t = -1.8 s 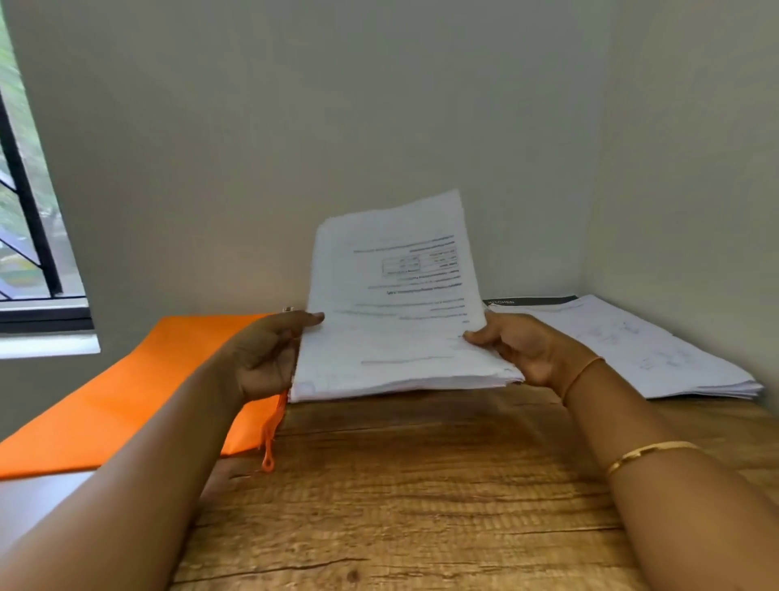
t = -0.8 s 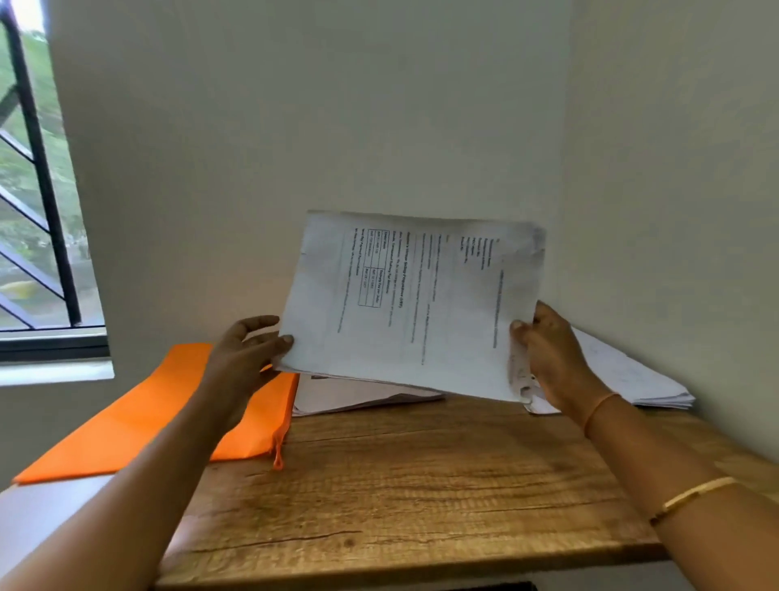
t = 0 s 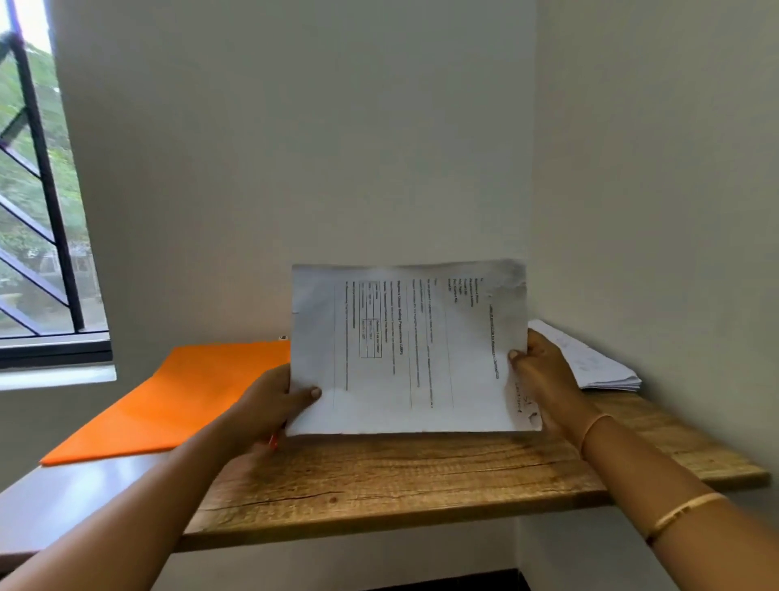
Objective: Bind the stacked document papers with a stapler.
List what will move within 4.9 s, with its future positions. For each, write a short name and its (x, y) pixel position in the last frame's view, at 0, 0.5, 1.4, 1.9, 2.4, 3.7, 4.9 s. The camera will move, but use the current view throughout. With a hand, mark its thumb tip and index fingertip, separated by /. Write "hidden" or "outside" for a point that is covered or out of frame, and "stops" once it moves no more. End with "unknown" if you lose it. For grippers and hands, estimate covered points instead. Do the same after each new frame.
printed document set with table: (410, 349) (386, 364) (371, 338) (411, 341) (399, 364) (380, 321) (373, 347)
blue and silver stapler: (500, 372) (500, 372) (500, 372) hidden hidden hidden (474, 364)
left hand: (320, 388)/(323, 375) (306, 342)/(313, 338) (312, 366)/(295, 362) (331, 364)/(325, 354) (296, 307)/(300, 304) (299, 343)/(305, 344) (310, 355)/(305, 354)
right hand: (514, 353)/(496, 334) (491, 358)/(474, 347) (434, 330)/(428, 334) (480, 317)/(467, 313) (451, 309)/(438, 304) (402, 259)/(405, 259) (468, 365)/(489, 353)

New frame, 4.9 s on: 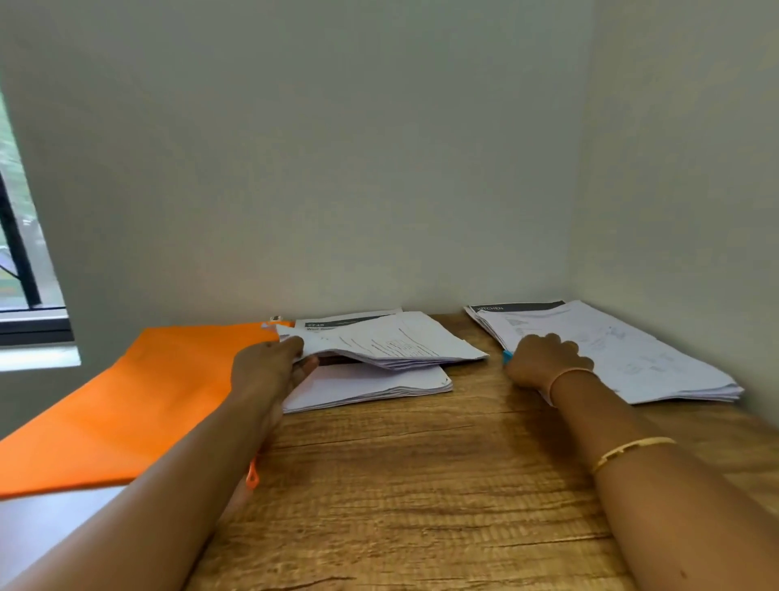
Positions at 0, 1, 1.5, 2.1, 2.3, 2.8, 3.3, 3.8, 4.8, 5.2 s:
printed document set with table: (387, 339) (383, 327) (402, 331) (400, 329) (401, 328) (403, 329) (398, 327) (395, 328) (384, 346) (387, 345)
blue and silver stapler: (509, 357) (359, 368) (354, 358) (357, 347) (355, 348) (356, 348) (354, 356) (347, 358) (481, 411) (478, 407)
left hand: (305, 348)/(298, 348) (333, 328)/(338, 319) (343, 326)/(344, 328) (349, 327)/(352, 318) (350, 327)/(352, 316) (354, 325)/(348, 312) (368, 310)/(371, 323) (366, 315)/(366, 322) (328, 365)/(324, 349) (332, 363)/(323, 354)
right hand: (505, 360)/(529, 344) (364, 354)/(350, 359) (363, 340)/(354, 348) (367, 330)/(356, 340) (366, 331)/(357, 338) (369, 329)/(358, 338) (367, 332)/(357, 344) (361, 337)/(358, 347) (448, 382)/(444, 389) (460, 369)/(464, 367)

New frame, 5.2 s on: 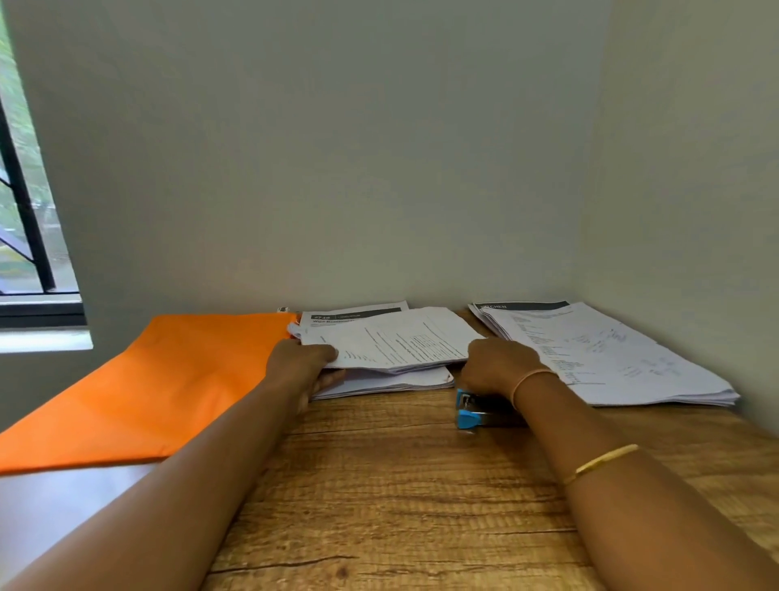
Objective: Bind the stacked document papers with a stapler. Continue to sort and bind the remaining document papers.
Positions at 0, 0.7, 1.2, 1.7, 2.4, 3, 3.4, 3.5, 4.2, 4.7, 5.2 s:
printed document set with table: (392, 340) (381, 328) (368, 326) (365, 305) (358, 338) (358, 341) (362, 340) (362, 340) (385, 364) stops
left hand: (339, 356)/(330, 346) (319, 325)/(317, 320) (354, 342)/(354, 328) (308, 330)/(311, 300) (297, 352)/(303, 354) (356, 396)/(316, 376) (354, 390)/(317, 375) (353, 391)/(316, 378) (381, 332)/(364, 329) (520, 345)/(510, 325) (562, 357)/(542, 350)
right hand: (462, 365)/(466, 363) (444, 346)/(434, 319) (346, 358)/(342, 347) (426, 329)/(434, 327) (420, 332)/(414, 325) (426, 352)/(426, 361) (432, 350)/(429, 350) (434, 351)/(429, 351) (503, 355)/(530, 333) (638, 334)/(648, 333) (632, 358)/(636, 347)

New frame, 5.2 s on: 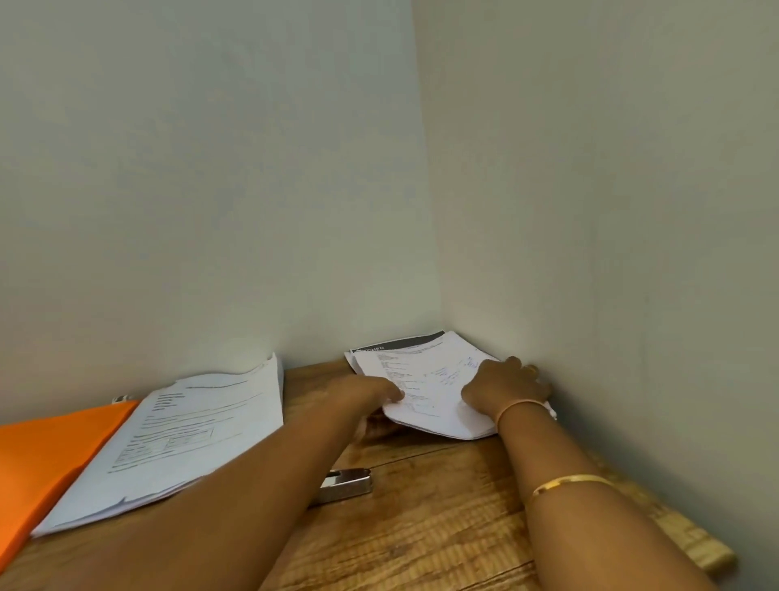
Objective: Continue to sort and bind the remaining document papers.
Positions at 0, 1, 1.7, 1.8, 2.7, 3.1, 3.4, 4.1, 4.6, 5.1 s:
blue and silver stapler: (341, 485) (341, 485) (341, 485) (341, 485) (390, 404) (357, 416) (307, 434) stops
stack of printed question papers: (438, 384) (398, 358) (155, 349) (136, 354) (155, 369) (173, 367) (192, 354) (159, 363) (174, 377) (161, 390)
left hand: (405, 400)/(393, 394) (373, 387)/(375, 368) (94, 409)/(103, 372) (72, 420)/(83, 381) (90, 424)/(100, 384) (107, 419)/(113, 382) (130, 419)/(131, 384) (106, 419)/(124, 397) (99, 448)/(140, 405) (89, 398)/(137, 390)
right hand: (476, 385)/(485, 372) (458, 354)/(480, 349) (369, 387)/(382, 370) (322, 408)/(336, 393) (406, 404)/(413, 393) (308, 356)/(329, 333) (269, 356)/(283, 352) (259, 375)/(263, 357) (284, 357)/(282, 359) (301, 350)/(282, 356)

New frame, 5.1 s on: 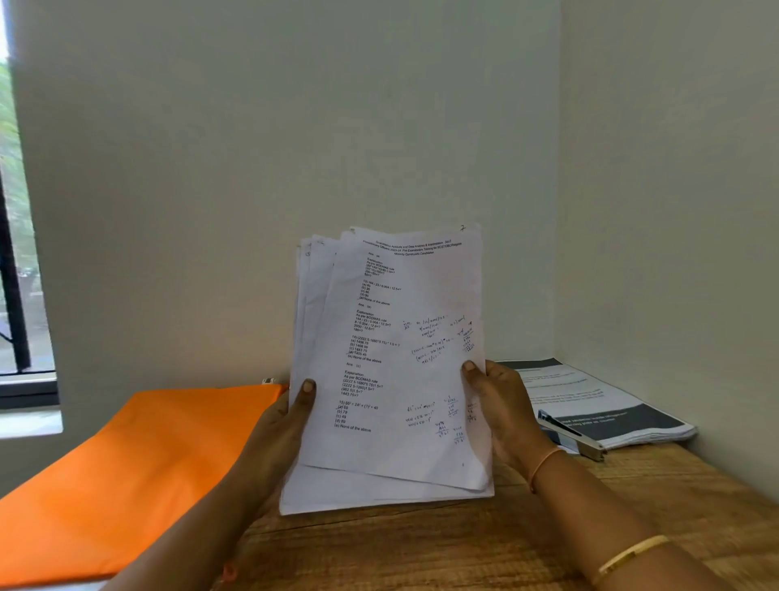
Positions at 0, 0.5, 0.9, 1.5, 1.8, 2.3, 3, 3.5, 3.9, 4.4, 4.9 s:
stack of printed question papers: (371, 380) (325, 371) (300, 360) (255, 343) (243, 333) (350, 371) (346, 371) (283, 368) (244, 363) (289, 363) (328, 368)
printed sheet with handwritten notes: (404, 359) (428, 363) (434, 396) (423, 450) (451, 460) (465, 512) (465, 512) (465, 512) (465, 512) hidden hidden
printed sheet with corner note: hidden hidden hidden hidden hidden hidden (359, 357) (411, 386) (448, 441) (452, 460) (462, 501)
left hand: (314, 379)/(334, 377) (297, 375)/(320, 377) (243, 363)/(262, 363) (190, 366)/(196, 369) (179, 364)/(188, 364) (274, 375)/(292, 379) (277, 373)/(294, 370) (229, 366)/(246, 365) (181, 378)/(191, 376) (217, 373)/(226, 364) (256, 371)/(273, 369)
right hand: (464, 361)/(452, 364) (496, 365)/(480, 350) (502, 394)/(490, 396) (403, 439)/(426, 398) (425, 475)/(427, 429) (434, 373)/(429, 380) (442, 379)/(433, 386) (507, 401)/(501, 411) (514, 427)/(514, 425) (442, 422)/(446, 393) (440, 369)/(435, 387)

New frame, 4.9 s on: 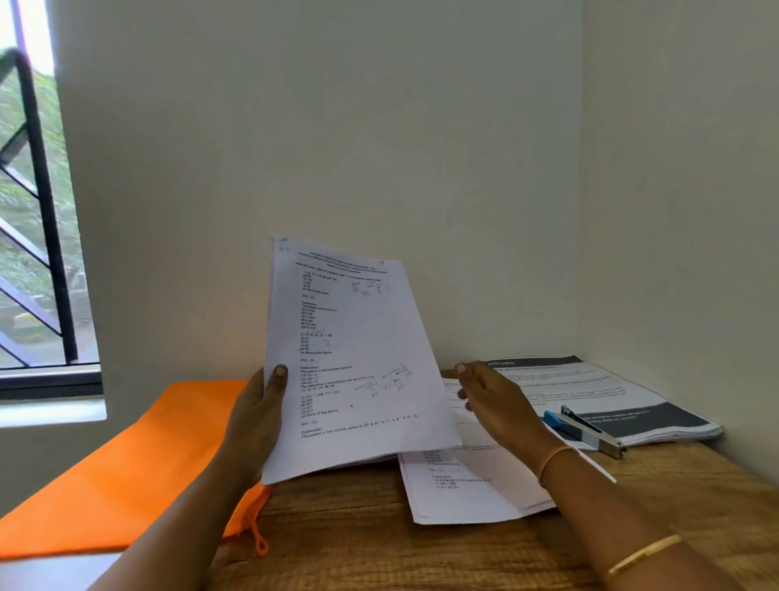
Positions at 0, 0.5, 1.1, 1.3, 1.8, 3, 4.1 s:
stack of printed question papers: (349, 362) (374, 370) (368, 371) (305, 366) (287, 354) (334, 362) (379, 362)
printed sheet with handwritten notes: hidden hidden (385, 352) (392, 353) (462, 398) (481, 456) (482, 503)
left hand: (283, 364)/(298, 362) (301, 365)/(320, 363) (298, 366)/(313, 363) (295, 368)/(308, 364) (229, 375)/(238, 374) (265, 369)/(276, 367) (301, 362)/(322, 359)
right hand: (458, 364)/(453, 381) (441, 385)/(440, 377) (456, 379)/(446, 382) (469, 378)/(460, 395) (533, 403)/(528, 405) (436, 441)/(453, 417) (453, 368)/(448, 366)

